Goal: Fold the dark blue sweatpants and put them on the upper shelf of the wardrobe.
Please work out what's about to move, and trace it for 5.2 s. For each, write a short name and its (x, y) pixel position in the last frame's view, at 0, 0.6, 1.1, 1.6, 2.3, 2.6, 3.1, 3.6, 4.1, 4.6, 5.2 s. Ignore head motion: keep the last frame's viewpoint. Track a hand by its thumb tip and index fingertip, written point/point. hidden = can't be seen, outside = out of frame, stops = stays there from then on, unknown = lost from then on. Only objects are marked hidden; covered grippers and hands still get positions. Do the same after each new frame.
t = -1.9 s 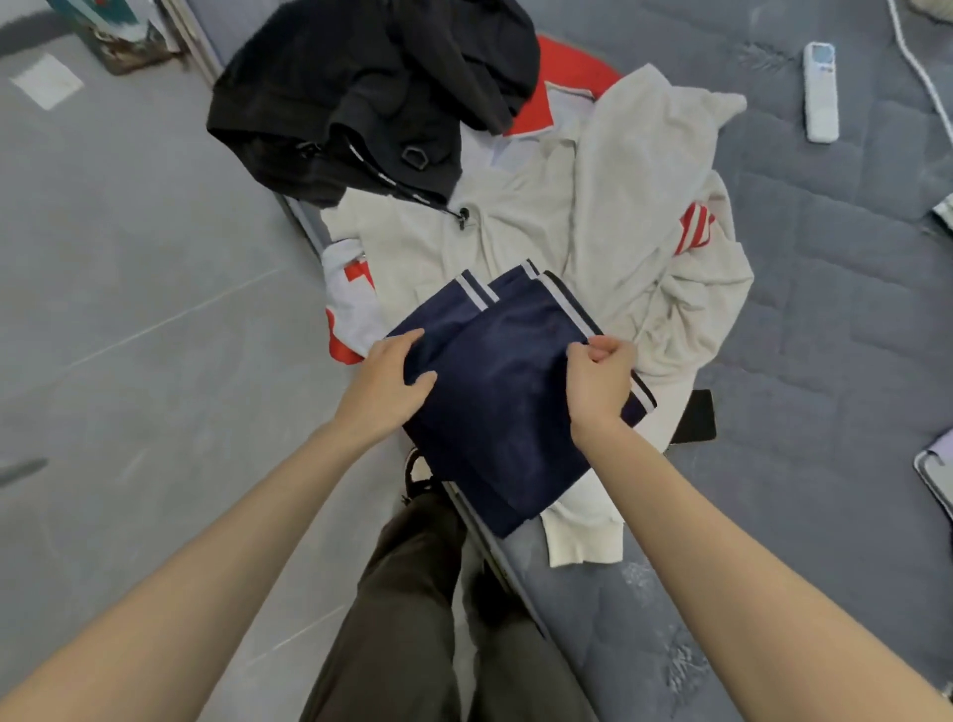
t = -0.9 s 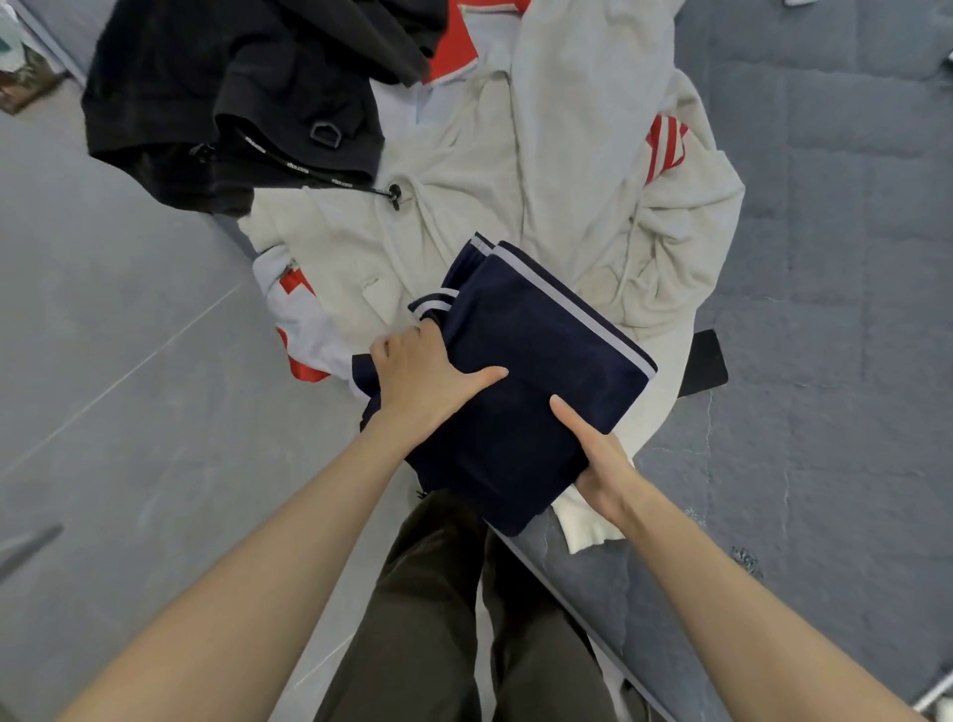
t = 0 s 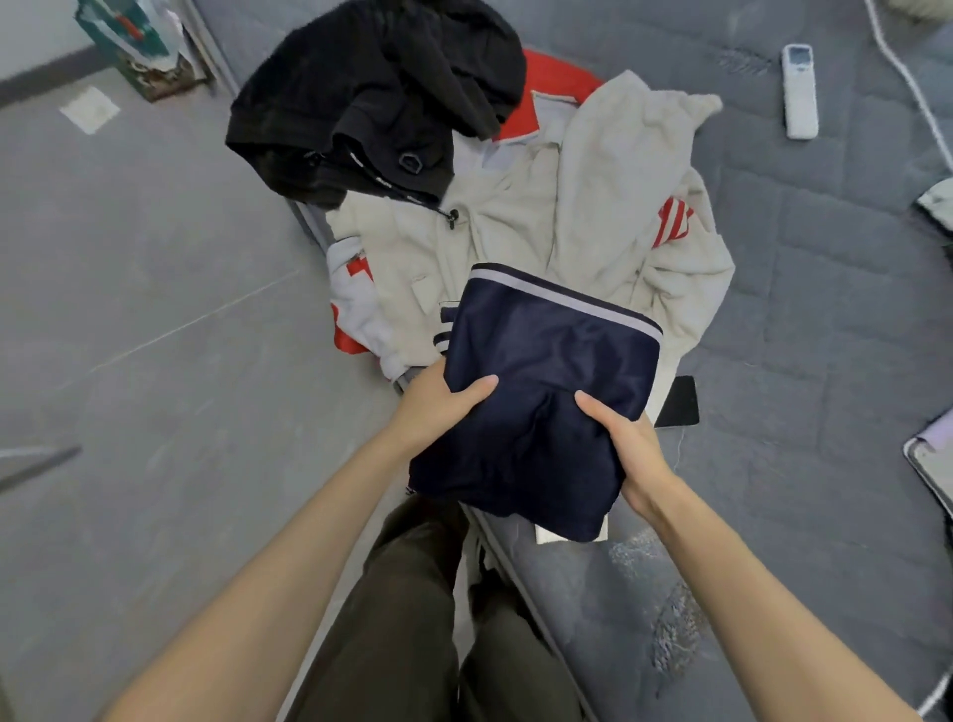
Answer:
dark blue sweatpants with white stripes: (539, 399) (214, 579) hidden hidden hidden hidden hidden hidden hidden hidden hidden
left hand: (497, 374)/(481, 356) (84, 627)/(79, 585) unknown
right hand: (572, 394)/(582, 377) (207, 549)/(227, 466) unknown

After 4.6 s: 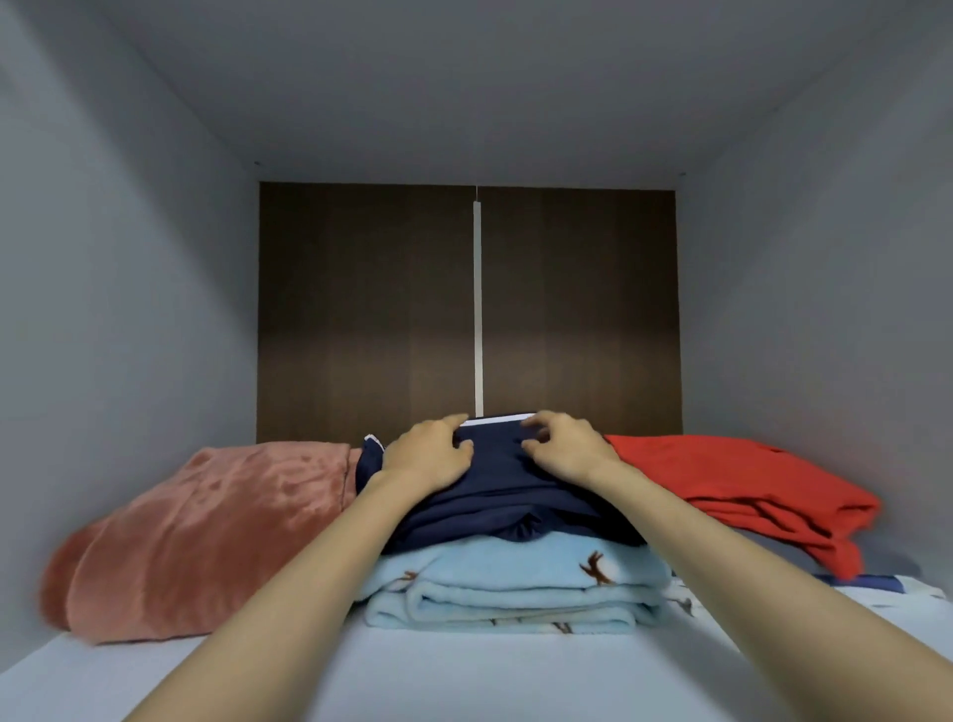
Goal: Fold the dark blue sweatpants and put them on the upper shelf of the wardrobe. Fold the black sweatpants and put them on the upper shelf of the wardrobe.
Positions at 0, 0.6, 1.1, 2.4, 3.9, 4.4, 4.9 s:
dark blue sweatpants with white stripes: (494, 484) (441, 506) hidden hidden hidden hidden hidden
left hand: (468, 437)/(466, 409) (743, 522)/(737, 445) unknown
right hand: (524, 438)/(519, 419) (854, 605)/(813, 559) unknown

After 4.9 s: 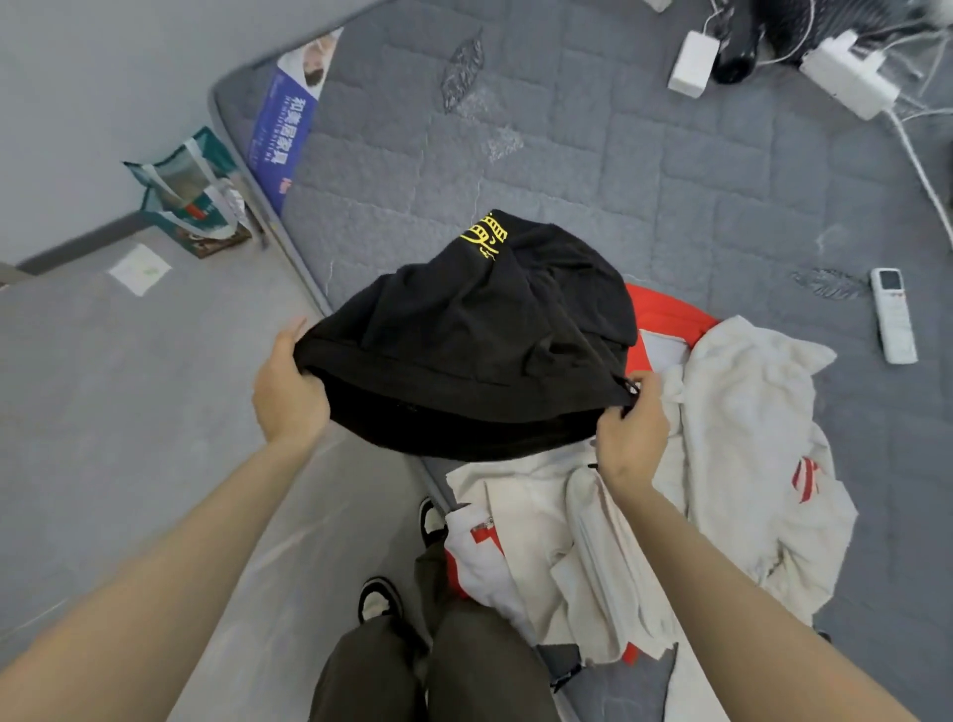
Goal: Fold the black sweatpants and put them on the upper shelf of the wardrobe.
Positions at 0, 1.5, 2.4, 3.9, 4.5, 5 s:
black sweatpants: (479, 339) outside outside outside outside outside
left hand: (288, 375)/(299, 316) outside outside outside outside outside
right hand: (614, 412)/(616, 381) outside outside outside outside outside

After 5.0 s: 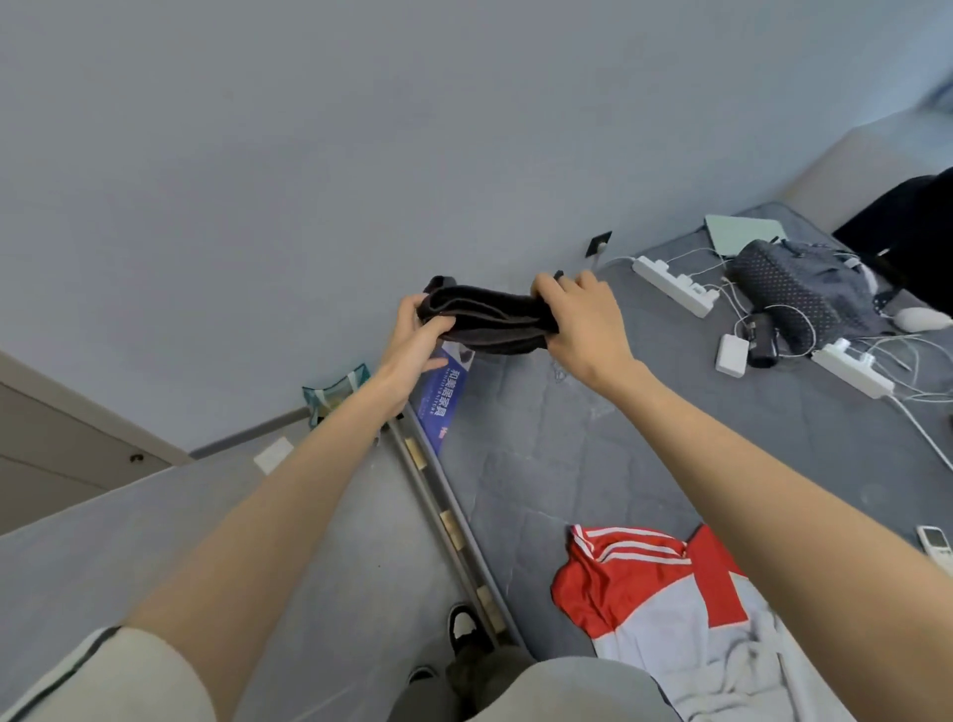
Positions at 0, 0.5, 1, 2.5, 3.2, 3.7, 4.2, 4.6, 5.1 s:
black sweatpants: (491, 320) (499, 483) (500, 476) (503, 471) (490, 468) (369, 508) outside outside hidden
left hand: (449, 317)/(440, 301) (473, 550)/(461, 545) (476, 494)/(458, 495) (474, 452)/(454, 463) (448, 449)/(447, 461) (293, 494)/(293, 502) outside unknown
right hand: (566, 322)/(548, 298) (552, 561)/(542, 542) (554, 508)/(531, 483) (528, 450)/(547, 456) (518, 440)/(525, 440) (401, 449)/(405, 442) outside outside unknown

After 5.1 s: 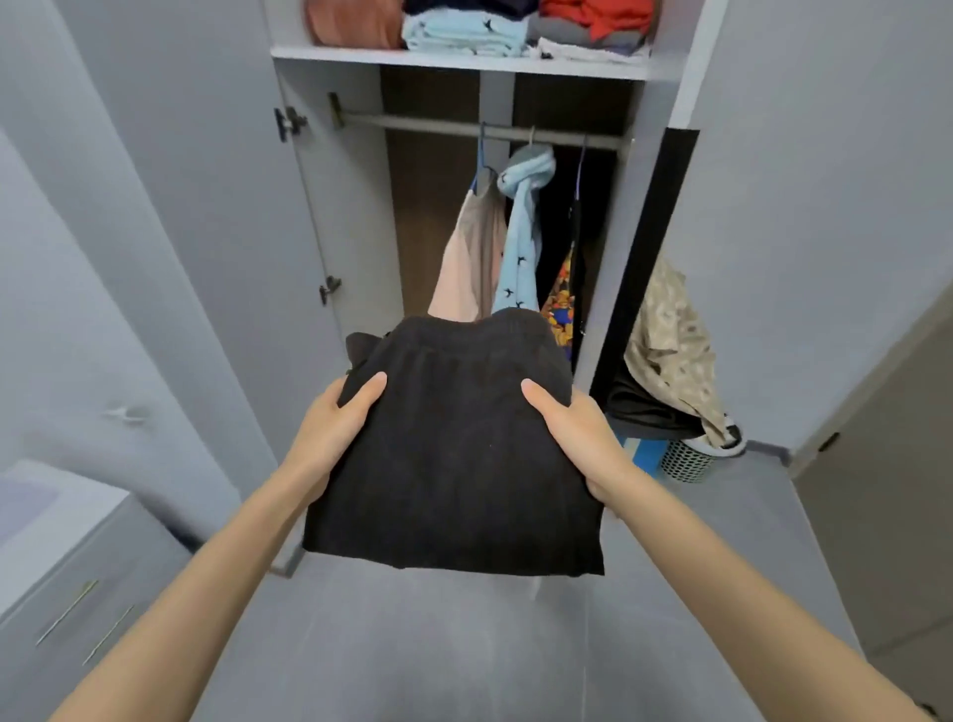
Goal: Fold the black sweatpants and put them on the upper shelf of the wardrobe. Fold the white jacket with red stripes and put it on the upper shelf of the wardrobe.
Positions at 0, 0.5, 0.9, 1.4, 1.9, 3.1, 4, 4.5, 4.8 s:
black sweatpants: (459, 447) (339, 214) (352, 68) outside outside (614, 26) outside stops
left hand: (382, 365)/(383, 372) (248, 124)/(254, 126) outside outside outside outside outside (459, 56)/(469, 30) (457, 142)/(475, 120)
right hand: (526, 373)/(528, 372) (377, 124)/(393, 124) outside outside outside outside outside (509, 62)/(511, 49) (505, 151)/(511, 139)

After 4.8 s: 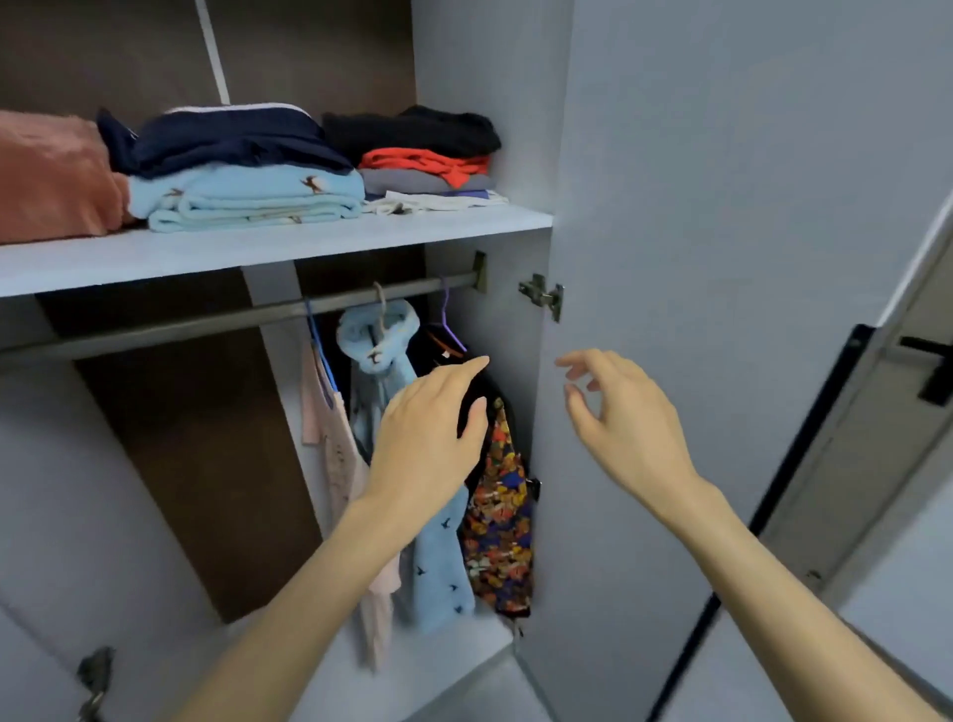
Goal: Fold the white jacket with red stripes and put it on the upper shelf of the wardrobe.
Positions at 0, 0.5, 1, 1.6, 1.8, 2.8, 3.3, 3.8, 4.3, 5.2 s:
left hand: (482, 396)/(484, 351) outside outside unknown
right hand: (571, 386)/(560, 363) outside unknown

